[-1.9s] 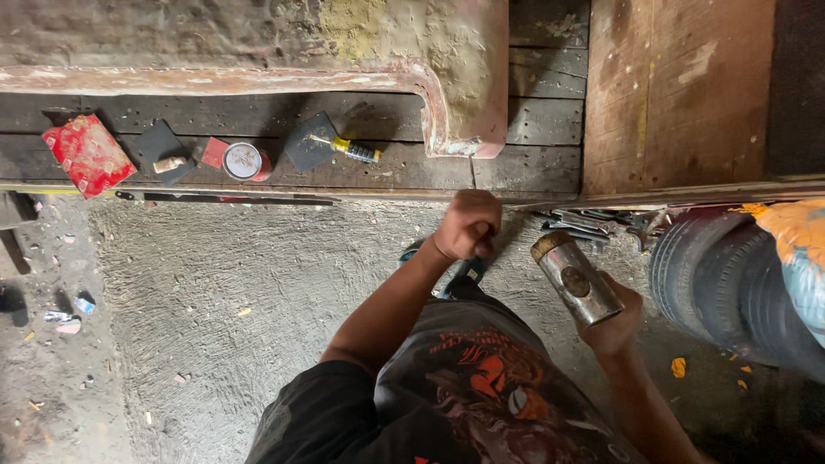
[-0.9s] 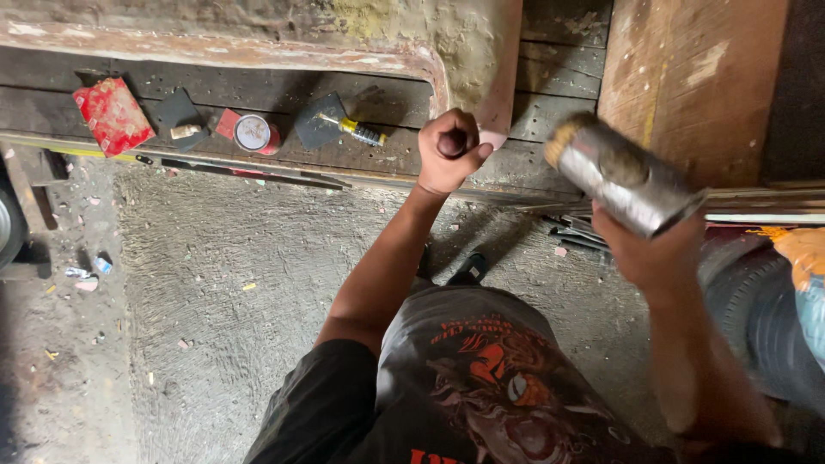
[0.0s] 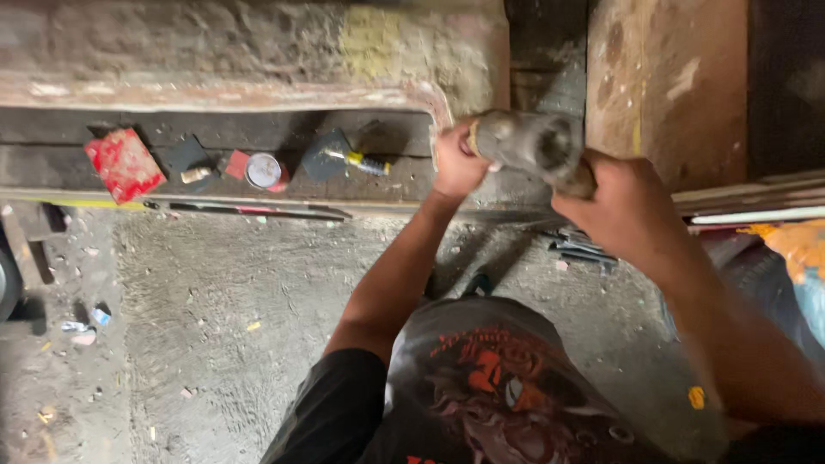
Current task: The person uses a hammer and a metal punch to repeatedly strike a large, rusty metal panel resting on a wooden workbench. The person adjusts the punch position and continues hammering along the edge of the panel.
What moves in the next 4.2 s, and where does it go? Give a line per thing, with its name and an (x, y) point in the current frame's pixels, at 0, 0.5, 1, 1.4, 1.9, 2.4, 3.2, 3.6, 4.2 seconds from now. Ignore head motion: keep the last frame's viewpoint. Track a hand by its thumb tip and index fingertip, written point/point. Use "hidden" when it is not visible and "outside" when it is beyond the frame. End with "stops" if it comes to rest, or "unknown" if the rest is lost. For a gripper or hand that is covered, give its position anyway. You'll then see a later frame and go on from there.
steel-headed hammer: (541, 152) (578, 152) (617, 158) (569, 134) (639, 157) (637, 158) (651, 127) (659, 134) (657, 135)
red-handled metal punch: (467, 144) (472, 130) (506, 131) (499, 127) (482, 112) (521, 119) (524, 118) (530, 114) (541, 116)
left hand: (507, 149)/(499, 121) (503, 135)/(484, 133) (523, 139)/(517, 132) (521, 141)/(502, 138) (504, 118)/(493, 117) (535, 132)/(529, 124) (539, 130)/(525, 127) (546, 126)/(532, 121) (552, 134)/(543, 126)
right hand: (554, 195)/(570, 181) (564, 199)/(575, 194) (589, 205)/(599, 213) (562, 183)/(578, 173) (600, 195)/(608, 202) (602, 202)/(610, 209) (615, 167)/(622, 169) (629, 174)/(635, 178) (636, 173)/(644, 167)

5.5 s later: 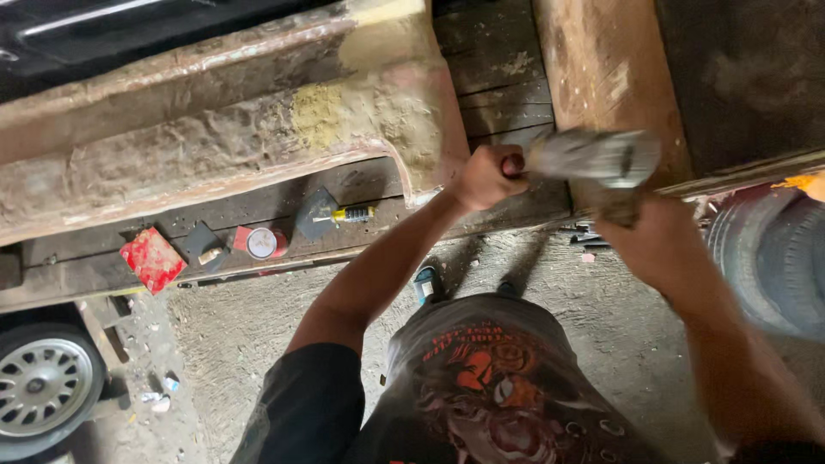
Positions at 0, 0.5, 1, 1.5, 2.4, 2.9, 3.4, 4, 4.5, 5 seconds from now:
steel-headed hammer: (608, 173) (626, 175) (605, 161) (605, 121) (574, 134) (609, 135) (599, 138) (539, 122) (524, 63) (578, 53)
red-handled metal punch: (511, 165) (469, 145) (480, 148) (491, 139) (493, 139) (467, 130) (463, 127) (475, 139) (471, 116) (471, 104)
left hand: (524, 182)/(509, 178) (489, 156)/(478, 154) (493, 156)/(482, 156) (505, 149)/(493, 142) (509, 146)/(489, 147) (489, 142)/(479, 138) (482, 136)/(472, 130) (496, 145)/(488, 141) (491, 125)/(480, 121) (494, 112)/(473, 116)
right hand: (600, 223)/(608, 217) (599, 216)/(606, 225) (581, 208)/(591, 218) (569, 175)/(580, 165) (557, 180)/(567, 164) (574, 187)/(583, 196) (567, 191)/(578, 203) (539, 167)/(550, 156) (517, 126)/(541, 118) (548, 108)/(564, 113)

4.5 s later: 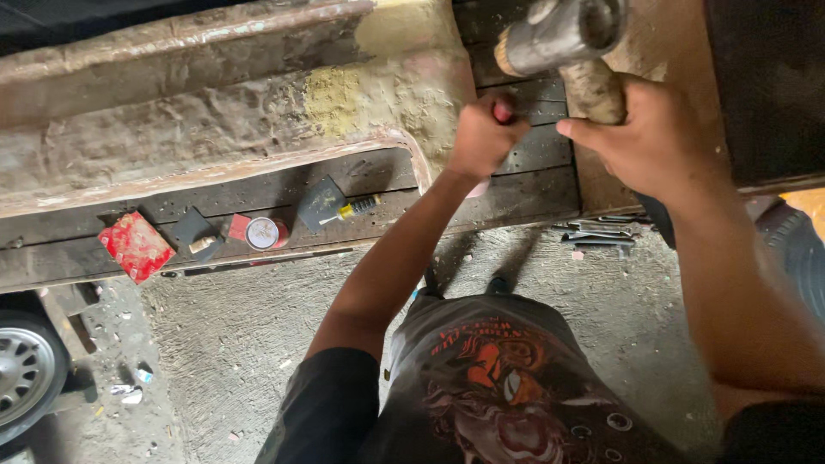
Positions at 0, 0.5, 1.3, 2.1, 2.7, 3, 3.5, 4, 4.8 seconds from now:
steel-headed hammer: (577, 59) (637, 53) (639, 59) (584, 89) (544, 68) (565, 55) (571, 54) (616, 91) (637, 178)
red-handled metal punch: (501, 111) (500, 99) (488, 115) (493, 118) (487, 110) (502, 108) (508, 106) (478, 114) (491, 175)
left hand: (522, 122)/(510, 117) (524, 108)/(502, 111) (509, 120)/(489, 128) (513, 124)/(498, 123) (510, 112)/(496, 110) (522, 110)/(510, 95) (525, 111)/(517, 95) (501, 119)/(489, 114) (509, 176)/(500, 173)
right hand: (563, 125)/(587, 118) (597, 108)/(612, 115) (595, 110)/(615, 119) (580, 161)/(600, 146) (557, 137)/(584, 128) (545, 131)/(572, 125) (545, 134)/(571, 126) (591, 174)/(617, 181) (595, 223)/(611, 232)

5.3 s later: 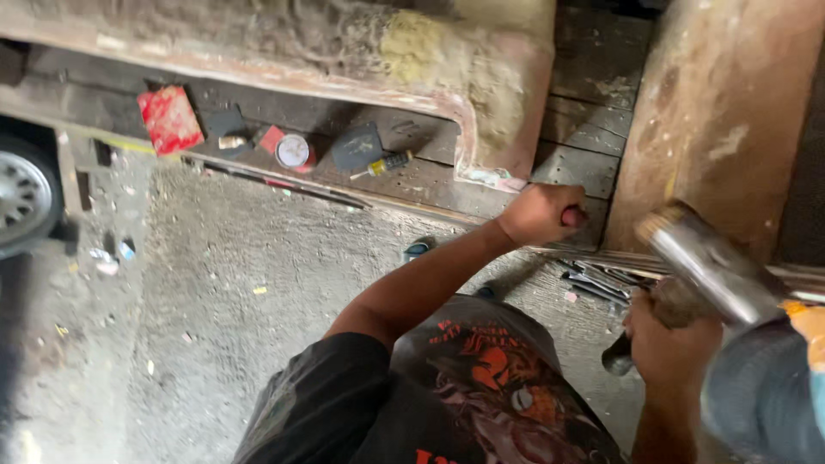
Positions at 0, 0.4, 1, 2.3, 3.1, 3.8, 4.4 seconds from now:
steel-headed hammer: (696, 278) (732, 308) (724, 304) (698, 282) (750, 82) (638, 127) (649, 167)
red-handled metal punch: (565, 214) (560, 224) (564, 220) (567, 207) (584, 135) (600, 162) (582, 167)
left hand: (578, 214)/(572, 209) (593, 242)/(590, 235) (598, 238)/(594, 226) (599, 215)/(594, 209) (599, 147)/(593, 133) (612, 170)/(609, 152) (607, 177)/(602, 160)
right hand: (631, 290)/(640, 292) (650, 313)/(666, 318) (651, 310)/(667, 312) (636, 295)/(647, 298) (680, 165)/(695, 160) (626, 206)/(638, 196) (651, 225)/(663, 227)

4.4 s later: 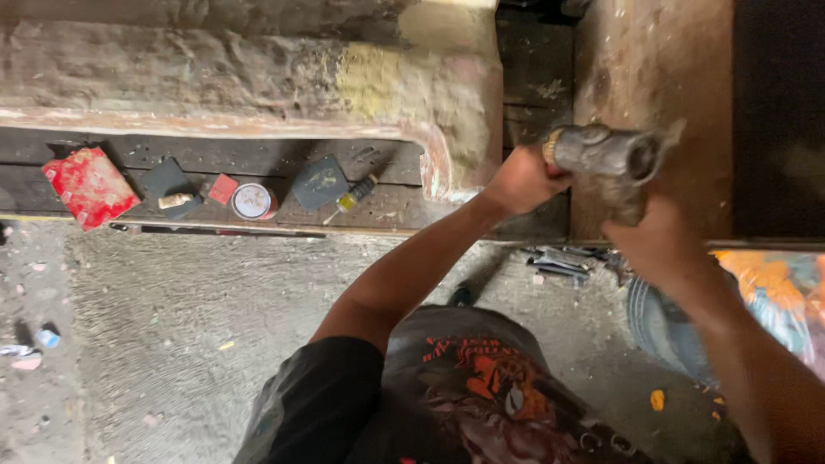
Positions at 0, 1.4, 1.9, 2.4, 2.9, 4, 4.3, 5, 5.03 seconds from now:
steel-headed hammer: (611, 168) (710, 176) (688, 225) (679, 189) (643, 153) (598, 228) (627, 241) (749, 235) (751, 233)
red-handled metal punch: (547, 173) (525, 172) (492, 162) (530, 174) (535, 168) (526, 199) (550, 205) (553, 194) (555, 196)
left hand: (571, 179)/(563, 164) (538, 183)/(531, 174) (512, 167)/(499, 167) (540, 181)/(535, 173) (543, 183)/(530, 175) (541, 201)/(539, 193) (568, 202)/(563, 198) (598, 192)/(584, 186) (598, 195)/(584, 188)
right hand: (622, 219)/(632, 219) (645, 227)/(654, 230) (628, 255)/(642, 253) (631, 226)/(640, 227) (625, 217)/(634, 215) (602, 259)/(613, 252) (623, 288)/(630, 283) (667, 262)/(675, 268) (662, 263)/(671, 271)

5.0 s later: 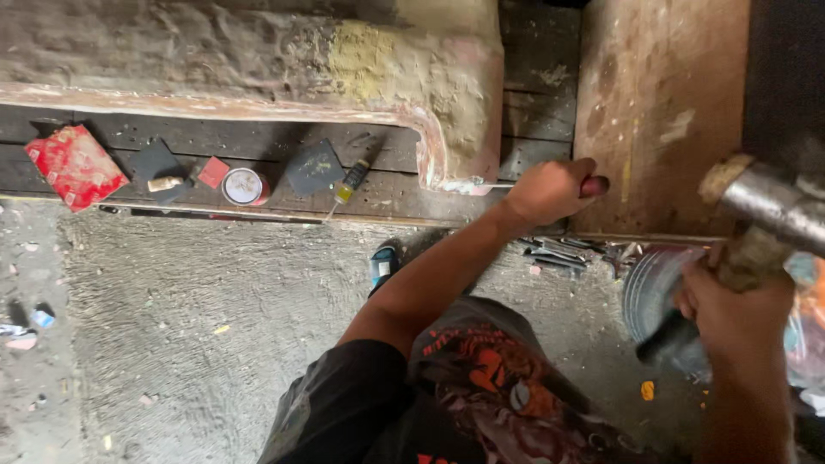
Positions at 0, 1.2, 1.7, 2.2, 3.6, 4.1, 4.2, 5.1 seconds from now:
steel-headed hammer: (761, 232) (703, 104) (702, 119) (641, 219) (722, 152) (660, 163) (656, 163) (706, 158)
red-handled metal punch: (557, 187) (561, 131) (518, 127) (478, 150) (531, 151) (517, 149) (513, 147) (521, 158)
left hand: (601, 187)/(587, 180) (572, 145)/(573, 128) (537, 141)/(531, 121) (504, 152)/(489, 158) (539, 172)/(535, 164) (531, 167)/(525, 156) (525, 162)/(516, 154) (530, 174)/(524, 166)
right hand: (665, 260)/(673, 268) (647, 177)/(657, 175) (650, 187)/(659, 189) (599, 256)/(609, 250) (667, 205)/(671, 206) (622, 211)/(632, 208) (619, 211)/(630, 208) (656, 209)/(666, 222)

